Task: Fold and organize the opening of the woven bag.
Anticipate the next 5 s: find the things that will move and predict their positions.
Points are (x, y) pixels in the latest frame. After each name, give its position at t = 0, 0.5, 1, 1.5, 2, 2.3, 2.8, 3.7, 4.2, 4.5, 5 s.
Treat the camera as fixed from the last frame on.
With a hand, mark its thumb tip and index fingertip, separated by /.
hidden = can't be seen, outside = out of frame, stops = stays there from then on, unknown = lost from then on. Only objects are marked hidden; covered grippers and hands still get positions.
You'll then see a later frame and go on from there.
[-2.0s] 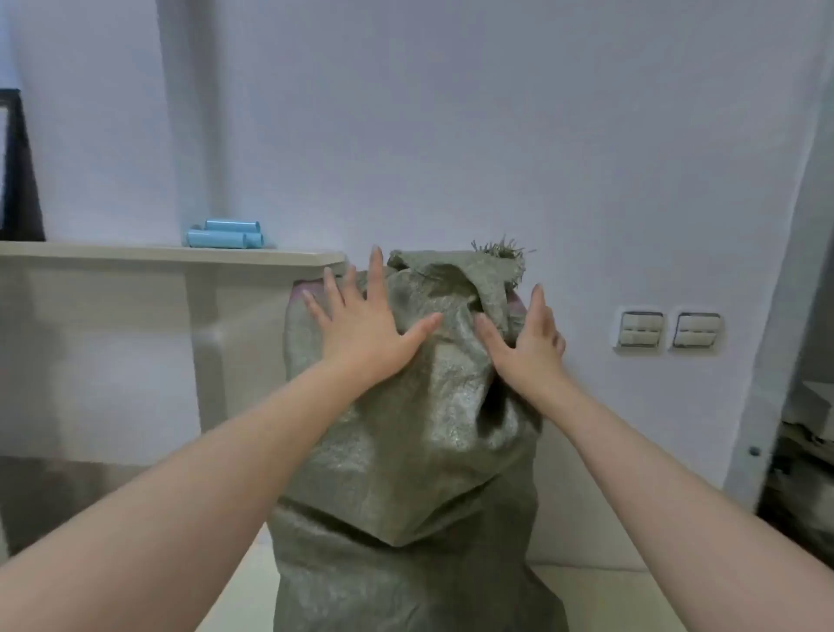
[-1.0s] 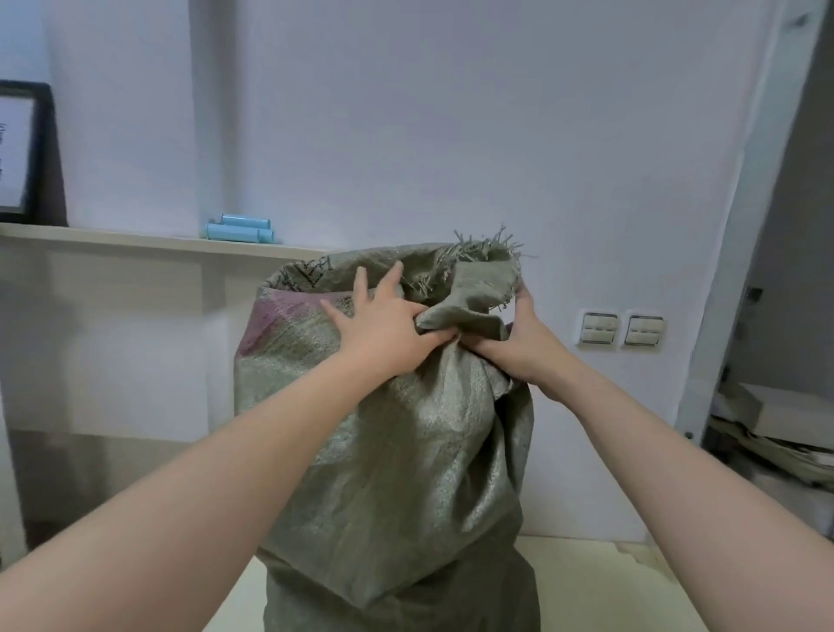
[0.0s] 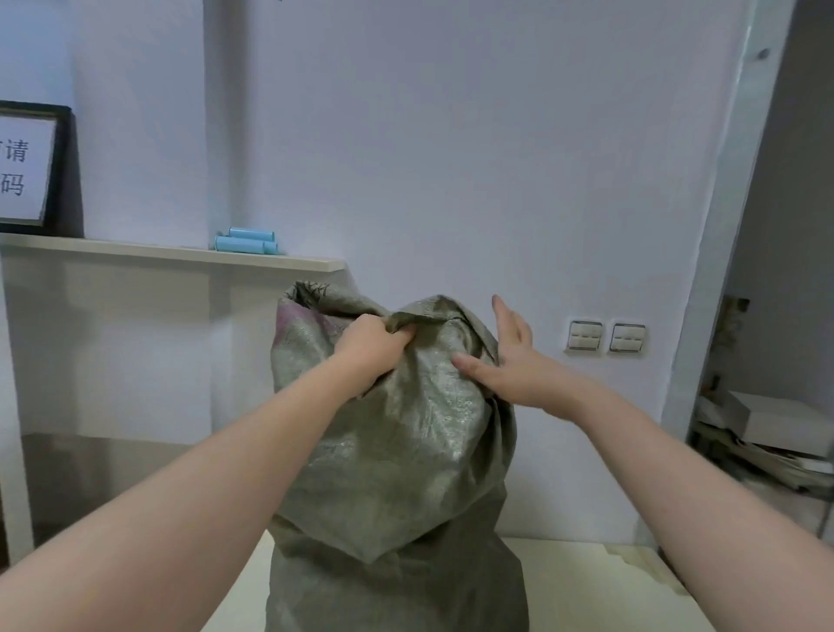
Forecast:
gray-green woven bag: (397, 476) (390, 471) (406, 460) (397, 459) (414, 477) (402, 505) (429, 488) (446, 539) (415, 575) (359, 566) (438, 573)
left hand: (415, 321)/(407, 342) (414, 348)/(363, 258) (458, 378)/(406, 317) (444, 377)/(384, 284) (439, 355)/(428, 348) (377, 356)/(372, 342) (393, 314)/(396, 318) (436, 375)/(411, 353) (378, 376)/(351, 356) (291, 359)/(274, 347) (289, 438)/(276, 435)
right hand: (448, 355)/(491, 295) (378, 294)/(434, 262) (436, 348)/(496, 291) (423, 348)/(433, 354) (475, 329)/(508, 316) (470, 428)/(480, 443) (556, 340)/(546, 340) (509, 372)/(499, 377) (482, 455)/(510, 477) (455, 433)/(456, 406) (432, 411)/(421, 394)

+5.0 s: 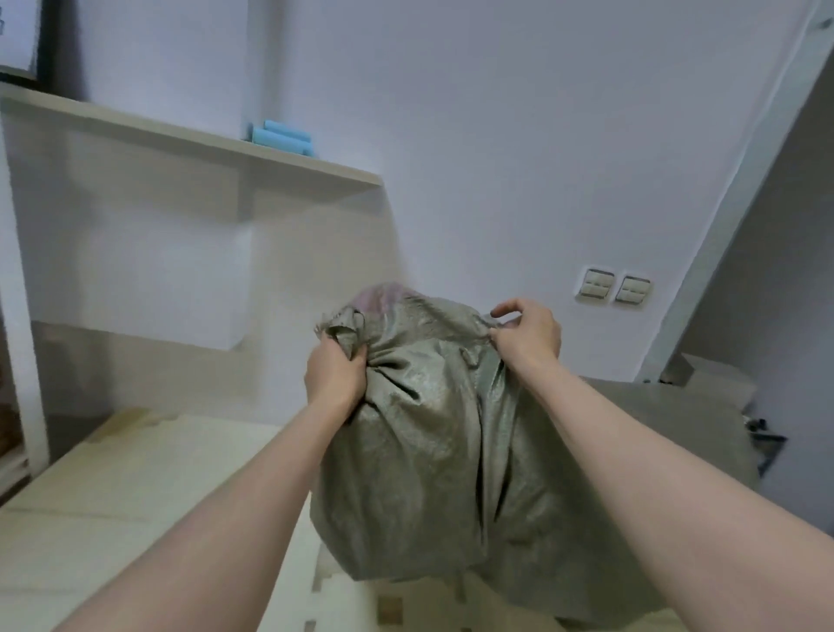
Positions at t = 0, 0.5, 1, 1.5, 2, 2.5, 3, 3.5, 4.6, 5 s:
gray-green woven bag: (502, 463) (494, 482) (509, 490) (512, 492) (506, 434) (473, 390) (488, 395) (496, 403) (464, 401) (469, 416)
left hand: (362, 344)/(342, 342) (377, 423)/(367, 420) (407, 428)/(377, 408) (399, 437)/(373, 416) (385, 438)/(372, 424) (428, 477)/(420, 476) (474, 331)/(414, 335) (507, 276)/(423, 277) (382, 248)/(327, 262) (379, 284)/(338, 267)
right hand: (499, 331)/(491, 315) (450, 390)/(445, 383) (514, 395)/(526, 391) (540, 436)/(550, 444) (508, 341)/(506, 343) (439, 397)/(439, 399) (506, 338)/(503, 332) (514, 328)/(512, 325) (533, 303)/(525, 308) (573, 320)/(557, 324)

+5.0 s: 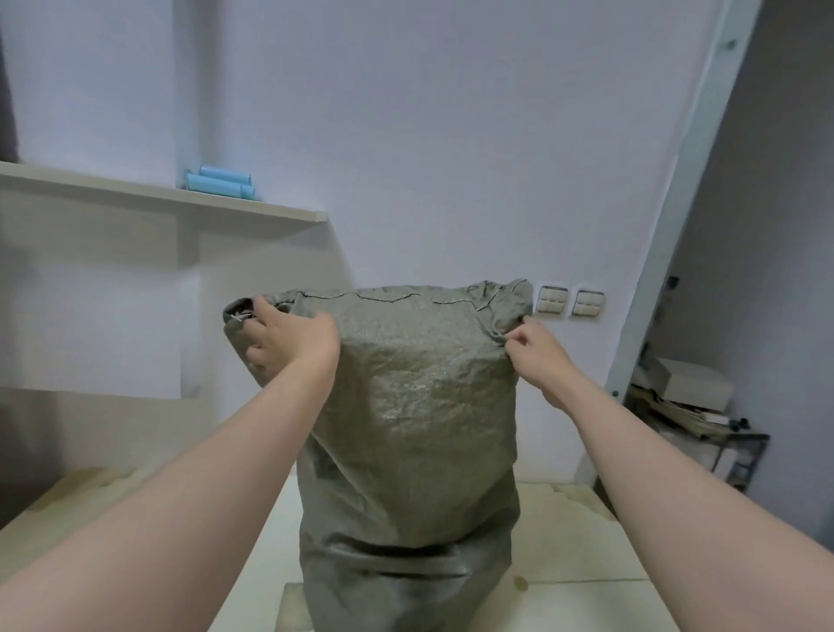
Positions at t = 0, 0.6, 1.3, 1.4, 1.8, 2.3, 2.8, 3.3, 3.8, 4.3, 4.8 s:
gray-green woven bag: (407, 450) (401, 468) (420, 424) (428, 391) (440, 417) (445, 447) (428, 384) (426, 399) (436, 436) (425, 434) (430, 391)
left hand: (304, 319)/(262, 304) (277, 319)/(277, 316) (330, 240)/(333, 255) (346, 192)/(355, 206) (371, 266)/(355, 267) (369, 309)/(365, 306) (379, 180)/(382, 173) (399, 228)/(405, 227) (449, 310)/(374, 247) (366, 269)/(376, 270) (383, 228)/(376, 236)
right hand: (509, 341)/(495, 346) (482, 309)/(524, 304) (503, 249)/(493, 272) (524, 211)/(513, 237) (530, 276)/(540, 283) (515, 336)/(529, 344) (506, 225)/(518, 238) (511, 245)/(521, 258) (462, 353)/(477, 290) (504, 309)/(495, 309) (484, 279)/(492, 284)

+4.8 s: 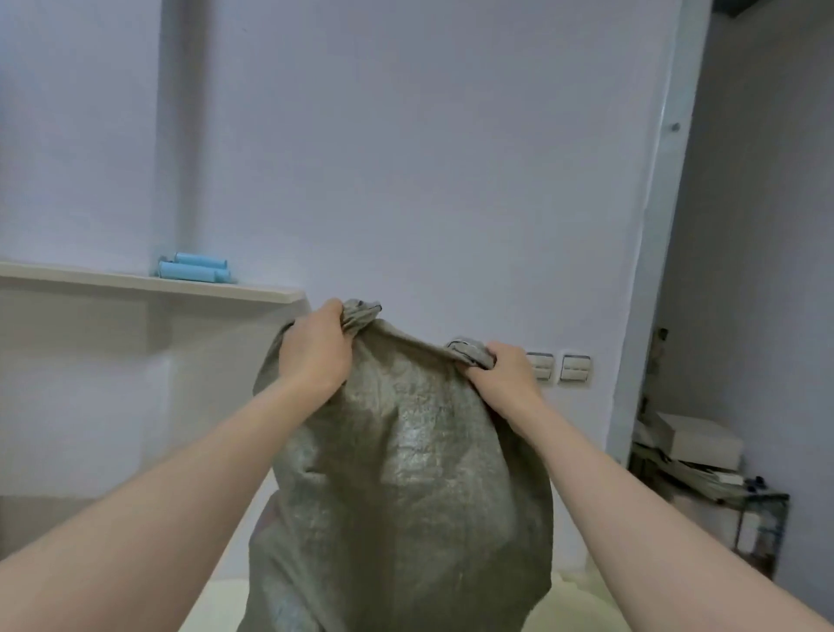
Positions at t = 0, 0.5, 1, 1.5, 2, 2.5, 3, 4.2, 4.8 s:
gray-green woven bag: (401, 495) (405, 507) (394, 478) (430, 537) (426, 549) (400, 433) (423, 501) (364, 479) (382, 502)
left hand: (346, 319)/(338, 327) (353, 350)/(343, 338) (352, 265)/(354, 273) (413, 391)/(382, 357) (397, 391)/(368, 382) (353, 198)/(370, 207) (382, 320)/(378, 323) (343, 322)/(329, 312) (391, 348)/(313, 295)
right hand: (455, 364)/(465, 369) (471, 349)/(474, 345) (446, 301)/(445, 313) (475, 366)/(499, 385) (479, 391)/(494, 399) (484, 245)/(495, 259) (464, 328)/(477, 339) (393, 311)/(396, 309) (428, 402)/(493, 372)

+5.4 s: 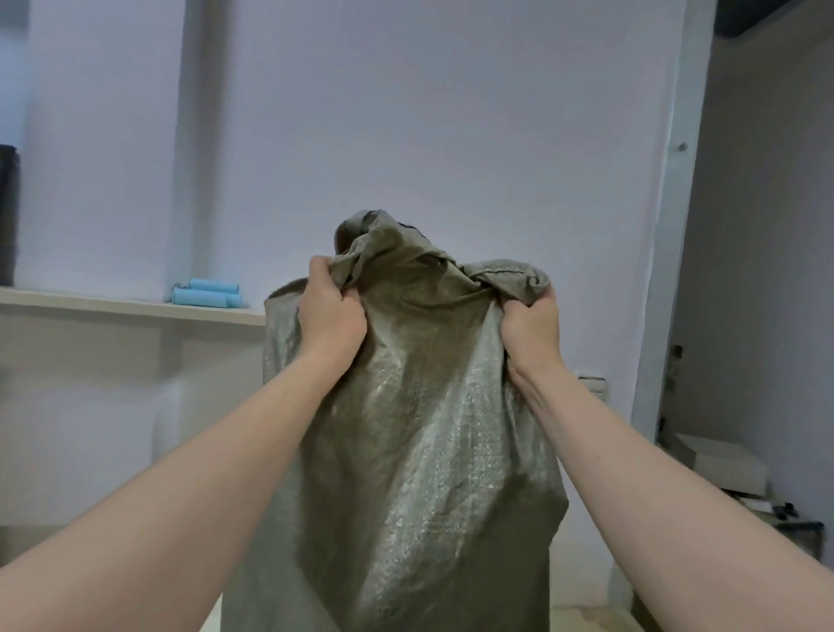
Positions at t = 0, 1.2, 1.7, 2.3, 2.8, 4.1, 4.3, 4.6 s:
gray-green woven bag: (401, 450) (384, 497) (405, 498) (375, 547) (388, 471) (392, 534) (406, 474) (401, 481)
left hand: (345, 277)/(347, 267) (353, 335)/(366, 326) (413, 330)/(401, 299) (381, 409)/(348, 322) (349, 303)/(371, 292) (363, 378)/(358, 375) (368, 290)/(376, 305) (383, 318)/(378, 322)
right hand: (502, 301)/(511, 273) (430, 302)/(424, 278) (453, 336)/(446, 321) (412, 447)/(436, 388) (448, 282)/(449, 277) (474, 396)/(467, 378) (481, 333)/(466, 299) (479, 354)/(469, 316)

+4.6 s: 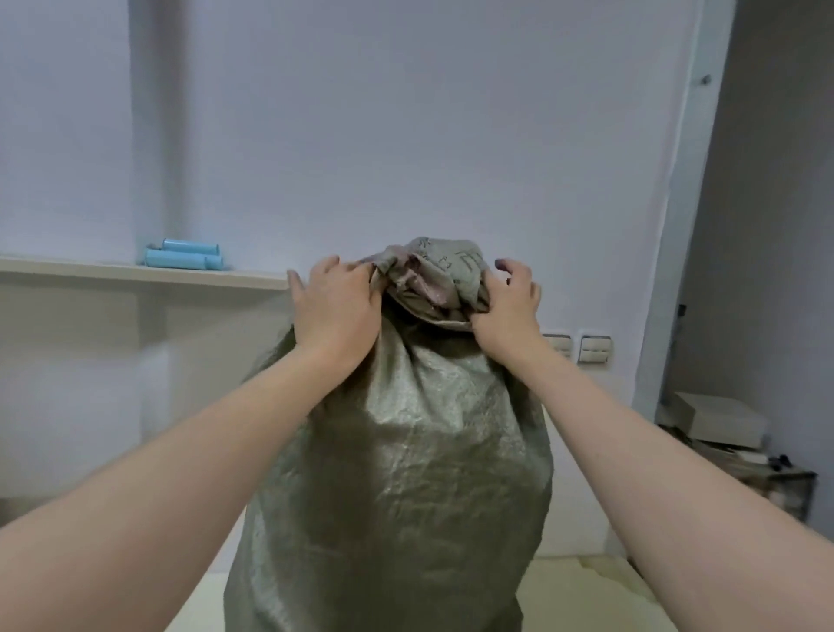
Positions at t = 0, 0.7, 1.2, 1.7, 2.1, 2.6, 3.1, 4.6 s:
gray-green woven bag: (397, 456) (388, 507) (386, 444) (396, 458) (392, 476) (377, 509) (376, 487) (402, 450)
left hand: (371, 279)/(367, 285) (399, 405)/(404, 311) (324, 236)/(356, 199) (395, 339)/(401, 321) (427, 377)/(385, 294) (426, 402)/(395, 346) (367, 353)/(412, 320) (430, 323)/(403, 261)
right hand: (481, 318)/(469, 276) (423, 422)/(426, 344) (487, 252)/(465, 234) (453, 347)/(435, 324) (440, 347)/(423, 304) (427, 371)/(438, 360) (424, 329)/(434, 305) (474, 339)/(441, 300)

